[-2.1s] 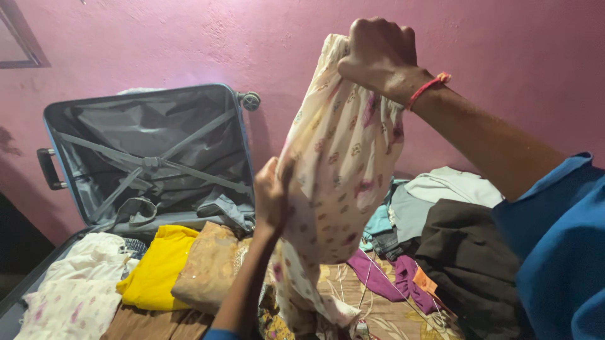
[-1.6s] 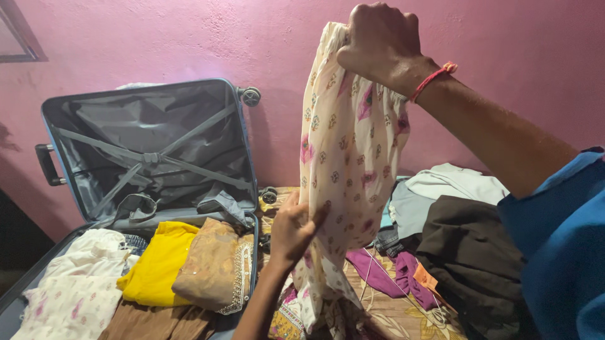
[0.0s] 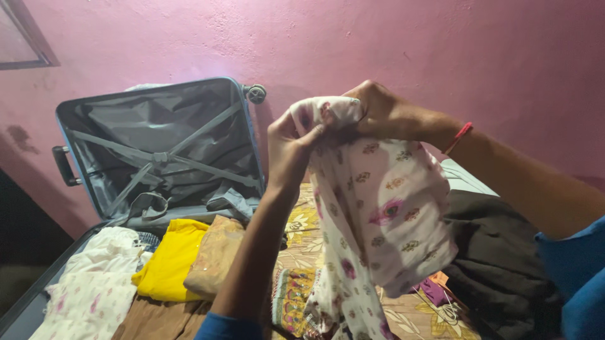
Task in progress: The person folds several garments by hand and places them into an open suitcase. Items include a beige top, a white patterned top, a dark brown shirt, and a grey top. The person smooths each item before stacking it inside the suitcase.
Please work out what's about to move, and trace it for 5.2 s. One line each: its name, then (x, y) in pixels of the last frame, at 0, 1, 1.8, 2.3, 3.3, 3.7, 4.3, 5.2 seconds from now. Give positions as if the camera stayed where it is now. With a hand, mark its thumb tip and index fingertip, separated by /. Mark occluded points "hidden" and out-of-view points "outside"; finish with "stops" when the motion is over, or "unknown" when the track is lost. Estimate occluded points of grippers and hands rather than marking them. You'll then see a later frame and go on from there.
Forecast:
white patterned garment: (369, 203) (360, 178) (359, 192) (356, 190) (356, 193) (349, 194) (356, 227) (323, 210)
left hand: (329, 121)/(326, 108) (358, 194)/(323, 167) (301, 203)/(304, 189) (309, 191)/(311, 175) (318, 217)/(313, 202) (308, 209)/(302, 199) (330, 229)/(339, 237) (283, 158)/(286, 142)
right hand: (338, 133)/(331, 124) (363, 106)/(336, 90) (357, 106)/(346, 93) (366, 104)/(353, 90) (355, 110)/(344, 101) (364, 110)/(350, 99) (347, 146)/(347, 142) (356, 183)/(340, 170)

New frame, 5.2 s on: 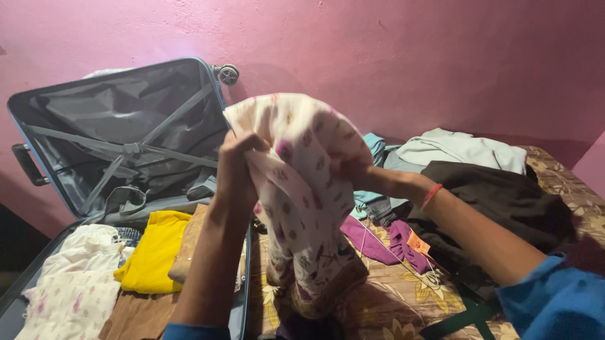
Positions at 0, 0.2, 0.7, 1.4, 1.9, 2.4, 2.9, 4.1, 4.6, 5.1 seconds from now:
white patterned garment: (304, 189) (299, 179) (324, 189) (298, 185) (314, 188) (318, 197) (320, 205) (298, 135) (329, 261) (337, 305)
left hand: (260, 139)/(262, 123) (249, 121)/(255, 119) (264, 149)/(264, 134) (238, 117)/(238, 105) (253, 149)/(253, 133) (268, 156)/(266, 127) (261, 138)/(252, 123) (244, 85)/(232, 70) (280, 296)/(287, 272) outside
right hand: (335, 159)/(319, 148) (333, 127)/(317, 105) (347, 87)/(341, 90) (348, 98)/(343, 80) (344, 110)/(341, 101) (339, 107)/(343, 94) (358, 96)/(382, 116) (341, 57)/(344, 47) (388, 252)/(366, 243) (402, 327)/(393, 318)

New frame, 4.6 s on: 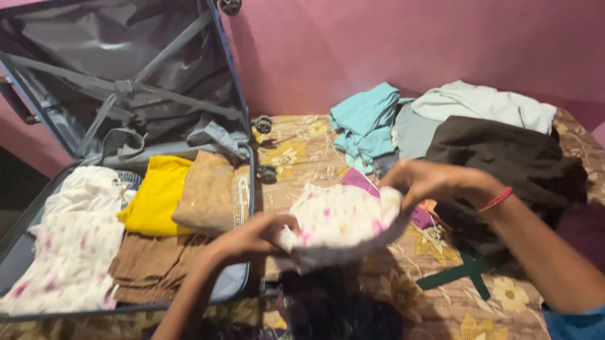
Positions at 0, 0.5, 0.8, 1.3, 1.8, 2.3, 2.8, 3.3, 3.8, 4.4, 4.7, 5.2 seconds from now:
white patterned garment: (340, 225) (345, 269) (341, 258) (332, 246) (333, 246) (339, 243) (349, 223) (355, 245) (271, 276) (130, 282) (112, 265) outside
left hand: (290, 258)/(297, 234) (308, 314)/(314, 298) (305, 259)/(305, 238) (292, 211)/(289, 212) (304, 230)/(285, 247) (299, 227)/(304, 232) (304, 229)/(295, 214) (278, 265)/(275, 245) (199, 291)/(203, 280) (90, 283)/(109, 262) (70, 259)/(88, 241) outside
right hand: (402, 219)/(379, 208) (408, 289)/(399, 281) (378, 234)/(372, 229) (359, 209)/(360, 197) (355, 234)/(365, 237) (359, 232)/(359, 233) (381, 210)/(376, 205) (390, 214)/(383, 202) (332, 231)/(331, 221) (245, 253)/(254, 239) (215, 234)/(222, 222) (108, 226)/(121, 216)

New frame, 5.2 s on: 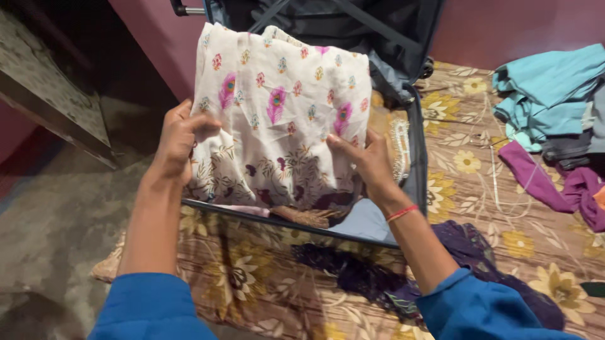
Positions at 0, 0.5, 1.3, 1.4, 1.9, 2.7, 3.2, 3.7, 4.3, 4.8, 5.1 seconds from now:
white patterned garment: (279, 123) (237, 145) (235, 165) (236, 166) (222, 164) stops
left hand: (218, 123)/(220, 108) (192, 141)/(199, 119) (233, 163)/(233, 139) (234, 164)/(234, 140) (235, 158)/(229, 133) (368, 196)/(353, 152) (436, 233)/(428, 181) (461, 223)/(463, 166) (588, 206)/(584, 146) outside outside
right hand: (331, 142)/(334, 135) (274, 169)/(279, 167) (236, 184)/(239, 149) (238, 184)/(240, 149) (245, 170)/(246, 135) (377, 180)/(381, 157) (435, 205)/(433, 184) (460, 206)/(456, 186) (588, 191)/(576, 170) outside outside

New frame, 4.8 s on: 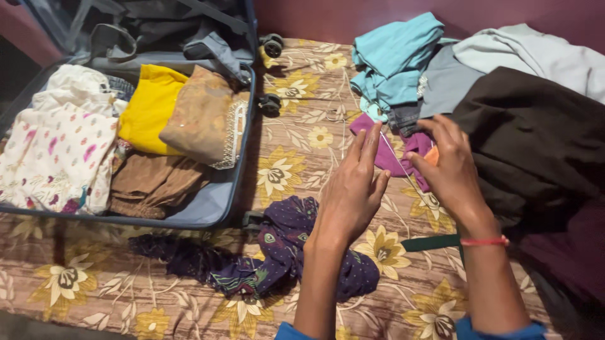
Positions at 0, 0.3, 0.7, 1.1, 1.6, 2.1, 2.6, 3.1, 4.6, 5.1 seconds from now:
dark brown trousers: (534, 142) (534, 142) (534, 142) (506, 160) (409, 111) (331, 169) (363, 174) (404, 191) (377, 148) (352, 170)
left hand: (388, 174)/(374, 121) (418, 159)/(408, 107) (436, 150)/(428, 104) (439, 159)/(416, 123) (339, 166)/(357, 172) (338, 124)/(329, 114) (344, 138)/(337, 120) (350, 208)/(292, 148) (393, 124)/(393, 67) (382, 136)/(380, 83)
right hand: (409, 158)/(422, 124) (429, 156)/(471, 111) (447, 163)/(480, 120) (490, 122)/(498, 112) (491, 73)/(493, 77) (399, 182)/(396, 121) (411, 177)/(408, 154) (482, 201)/(461, 169) (440, 114)/(438, 97) (378, 163)/(392, 118)

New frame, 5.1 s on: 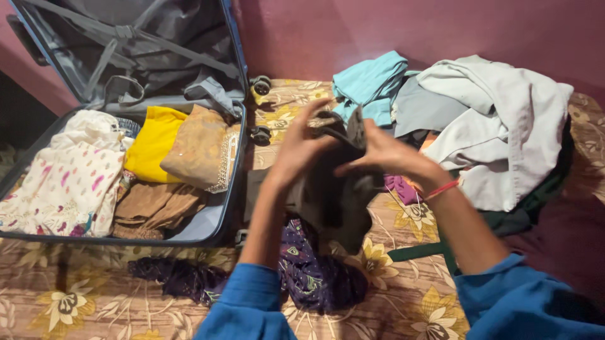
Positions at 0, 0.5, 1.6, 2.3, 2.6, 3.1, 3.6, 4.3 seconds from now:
dark brown trousers: (331, 184) (335, 167) (320, 129) (317, 132) (316, 155) (317, 185) (317, 185) (323, 170)
left hand: (337, 141)/(331, 100) (273, 179)/(304, 190) (274, 107)/(267, 111) (296, 196)/(328, 206) (265, 185)/(266, 184) (257, 227)/(261, 222) (275, 186)/(271, 186) (296, 159)/(294, 156)
right hand: (342, 168)/(352, 131) (351, 129)/(346, 106) (335, 170)/(322, 163) (342, 164)/(336, 150) (374, 208)/(359, 198) (357, 252)/(355, 243) (346, 192)/(348, 178) (343, 153)/(354, 149)

